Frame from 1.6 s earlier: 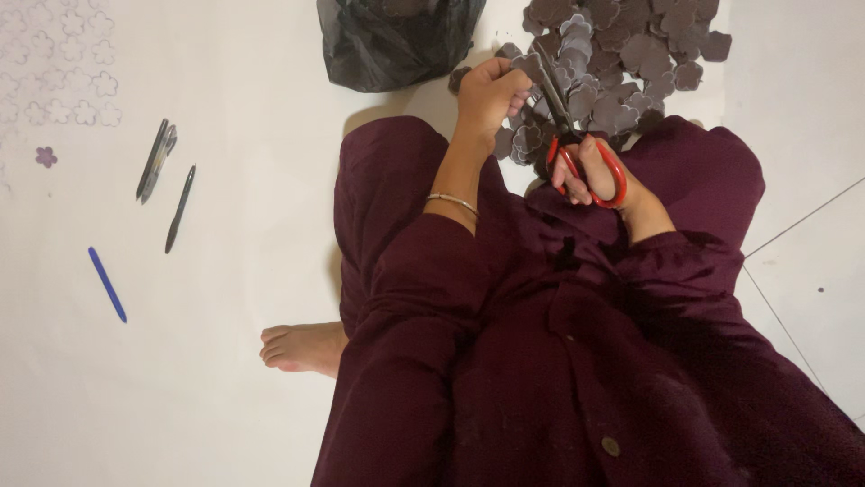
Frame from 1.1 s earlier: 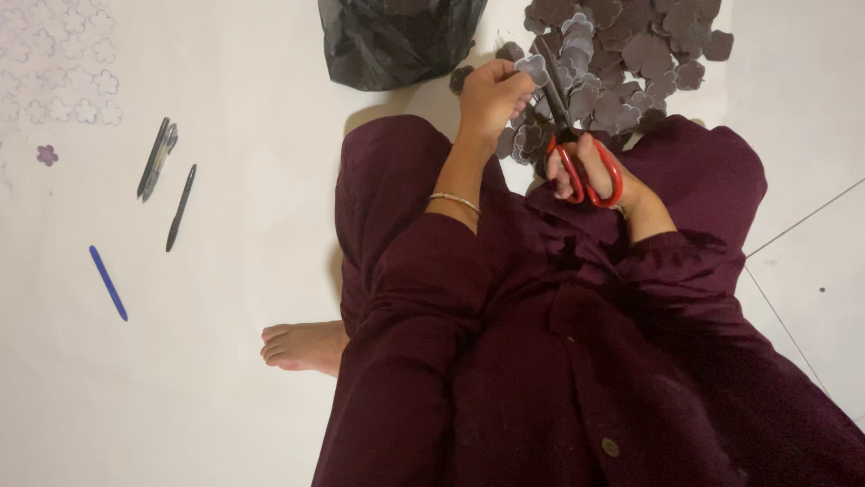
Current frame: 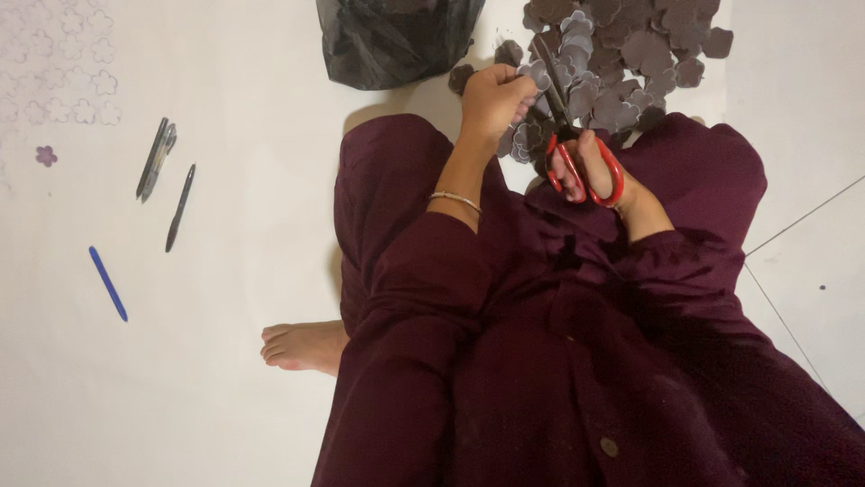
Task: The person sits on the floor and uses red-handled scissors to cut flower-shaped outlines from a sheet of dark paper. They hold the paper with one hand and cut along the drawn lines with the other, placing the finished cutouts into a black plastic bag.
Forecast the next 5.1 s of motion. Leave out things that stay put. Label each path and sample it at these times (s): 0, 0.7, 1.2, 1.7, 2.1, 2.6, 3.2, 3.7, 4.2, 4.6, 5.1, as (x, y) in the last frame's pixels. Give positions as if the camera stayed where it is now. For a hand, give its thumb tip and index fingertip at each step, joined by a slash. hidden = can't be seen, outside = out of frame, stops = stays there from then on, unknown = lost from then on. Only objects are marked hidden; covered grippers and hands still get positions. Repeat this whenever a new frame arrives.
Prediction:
red-handled scissors: (566, 130) (600, 105) (603, 99) (602, 94) (597, 90) (596, 85) (565, 115) (565, 121) stops
dark paper flower piece: (535, 76) (447, 3) hidden hidden hidden hidden hidden hidden hidden hidden hidden
dark paper flower piece: (508, 53) (508, 53) (508, 53) (508, 53) (522, 61) (539, 72) (532, 73) (541, 76) stops
left hand: (532, 86)/(529, 91) (463, 17)/(459, 4) (491, 102)/(486, 58) (500, 65)/(504, 24) (513, 71)/(515, 62) (540, 71)/(534, 67) (533, 73)/(523, 67) (545, 82)/(534, 73) stops
right hand: (594, 128)/(564, 176) (633, 102)/(580, 145) (634, 96)/(581, 141) (631, 92)/(577, 137) (622, 89)/(573, 134) (598, 92)/(556, 116) (566, 127)/(539, 143) (569, 136)/(535, 148) (576, 131)/(537, 150) (578, 129)/(544, 156) (585, 132)/(537, 141)

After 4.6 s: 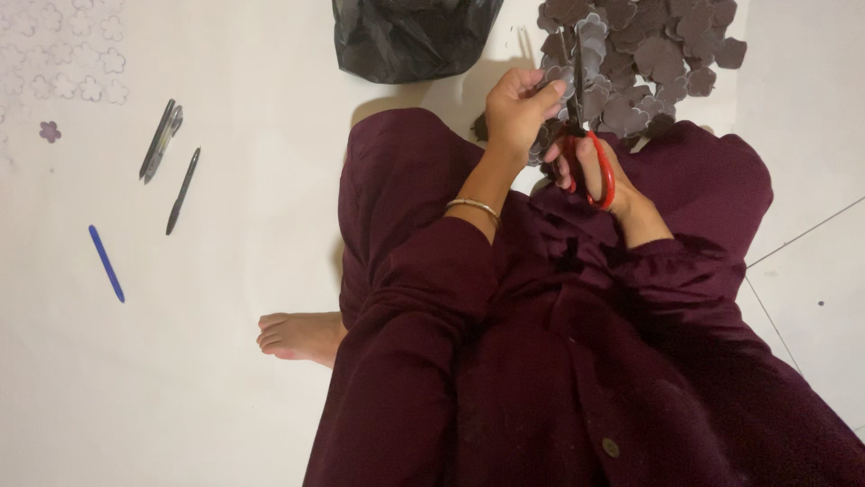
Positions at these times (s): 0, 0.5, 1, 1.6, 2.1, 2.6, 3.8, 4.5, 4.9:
red-handled scissors: (580, 124) (581, 124) (577, 125) (582, 121) (651, 96) (651, 95) (639, 16) outside (632, 38)
pile of dark paper pieces: (634, 61) (634, 61) (634, 61) (634, 61) (634, 61) (634, 61) (602, 47) (577, 41) (568, 43)
left hand: (559, 85)/(547, 77) (555, 84)/(549, 74) (555, 86)/(542, 59) (543, 76)/(534, 54) (512, 68)/(513, 33) (516, 115)/(511, 88) (532, 159)/(510, 128) (531, 158)/(521, 119) (521, 102)/(525, 97)
right hand: (587, 134)/(551, 158) (593, 136)/(544, 143) (583, 135)/(545, 149) (593, 134)/(546, 141) (679, 105)/(596, 110) (633, 95)/(593, 107) (625, 18)/(630, 10) (602, 3)/outside (593, 72)/(601, 49)

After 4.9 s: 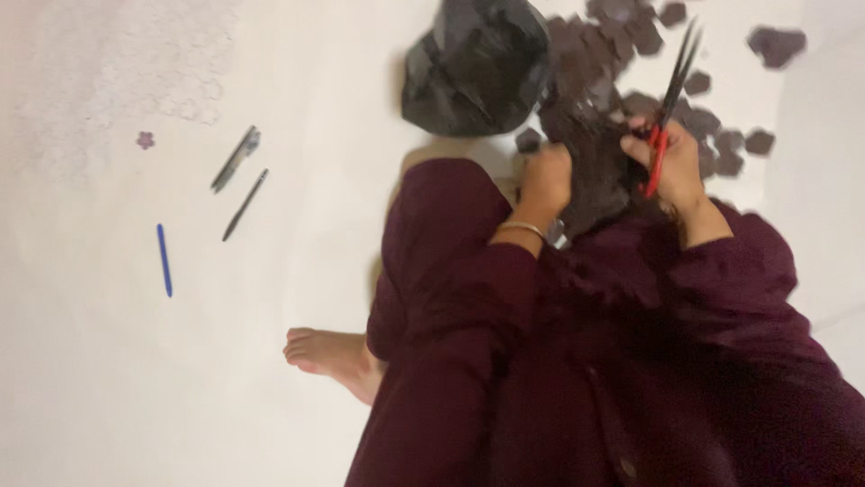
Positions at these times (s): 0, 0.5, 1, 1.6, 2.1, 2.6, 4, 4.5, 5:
red-handled scissors: (664, 119) (692, 143) (664, 150) (687, 153) (685, 153) (676, 155) (626, 161) (630, 151) (656, 159)
pile of dark paper pieces: (605, 119) (632, 138) stops
left hand: (556, 162)/(560, 158) (576, 169)/(577, 154) (567, 165)/(573, 151) (597, 165)/(603, 130) (599, 165)/(603, 137) (597, 165)/(605, 151) (557, 200)/(576, 176) (567, 180)/(582, 165) (583, 149)/(590, 127)
right hand: (625, 144)/(635, 125) (645, 154)/(661, 142) (626, 154)/(642, 149) (638, 171)/(652, 156) (632, 168)/(646, 158) (628, 174)/(639, 164) (595, 169)/(621, 153) (609, 161)/(626, 149) (617, 171)/(623, 167)

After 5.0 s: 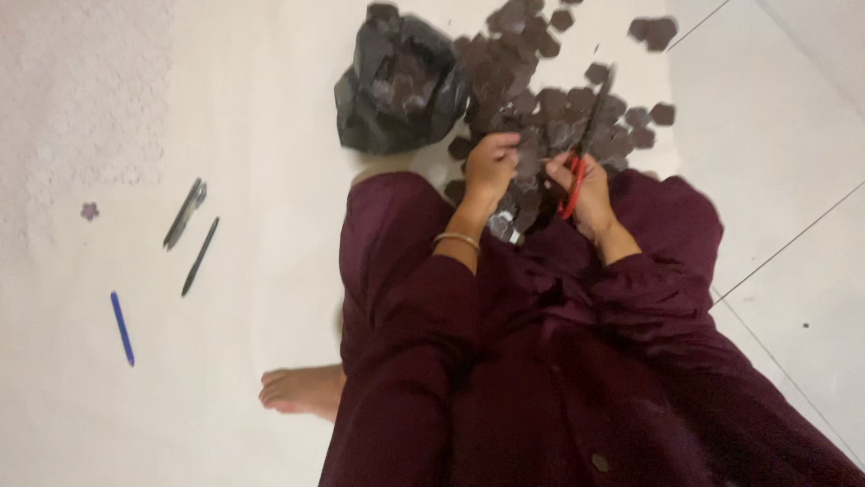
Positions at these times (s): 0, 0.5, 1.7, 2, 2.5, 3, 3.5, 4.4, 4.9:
red-handled scissors: (582, 150) (585, 155) (591, 154) (580, 156) (545, 171) (544, 173) (545, 173) (582, 149) (595, 147)
dark paper flower piece: (530, 146) (536, 158) (538, 164) (533, 158) (517, 143) (518, 141) (512, 138) hidden hidden
left hand: (518, 152)/(520, 132) (523, 146)/(528, 158) (521, 142)/(534, 150) (532, 153)/(532, 144) (527, 142)/(526, 126) (526, 144)/(517, 123) (525, 139)/(514, 120) (521, 205)/(535, 166) (527, 191)/(538, 150)
right hand: (551, 167)/(556, 162) (550, 174)/(559, 161) (554, 172)/(563, 159) (548, 175)/(554, 163) (537, 179)/(523, 184) (537, 182)/(521, 196) (541, 178)/(531, 201) (584, 149)/(554, 173) (581, 145)/(564, 162)

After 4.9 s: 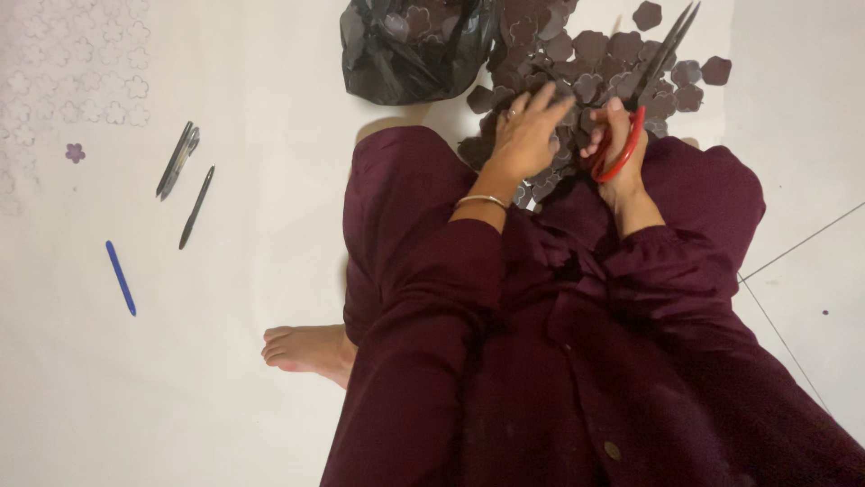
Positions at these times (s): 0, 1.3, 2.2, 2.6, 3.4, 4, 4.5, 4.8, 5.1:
red-handled scissors: (632, 103) (611, 108) (605, 109) (574, 125) stops
dark paper flower piece: hidden (569, 119) (549, 87) stops
left hand: (549, 149)/(567, 102) (567, 134)/(583, 76) (551, 84)/(549, 78) (557, 87)/(550, 72) (561, 91)/(552, 67) (562, 91)/(556, 67) stops
right hand: (617, 99)/(595, 118) (569, 125)/(572, 116) (588, 118)/(562, 116) (570, 129)/(540, 136) (582, 133)/(540, 149) (591, 135)/(551, 158) (592, 135)/(558, 162) (593, 134)/(562, 166) (596, 131)/(567, 168)

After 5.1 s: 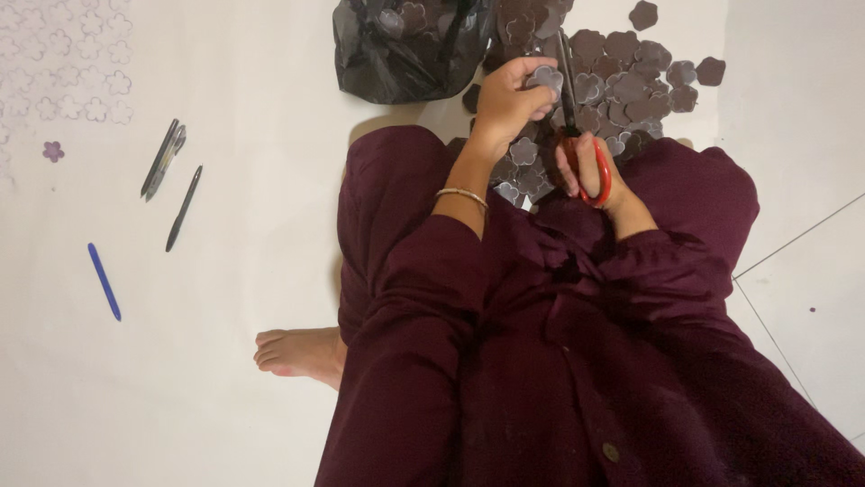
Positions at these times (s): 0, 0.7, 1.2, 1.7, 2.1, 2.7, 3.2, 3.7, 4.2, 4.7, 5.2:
left hand: (552, 91)/(553, 63) (549, 88)/(545, 85) (548, 93)/(540, 98) (550, 92)/(546, 93) (548, 92)/(546, 92) (543, 98)/(543, 88) (546, 83)/(543, 95) (549, 86)/(542, 87) (550, 87)/(543, 89) stops
right hand: (590, 130)/(561, 167) (570, 144)/(533, 149) (569, 146)/(533, 157) (578, 137)/(549, 167) (579, 139)/(554, 168) (579, 132)/(539, 152) (573, 138)/(537, 155) (574, 145)/(534, 157) (587, 141)/(534, 163) (585, 147)/(532, 160) (595, 139)/(542, 166)

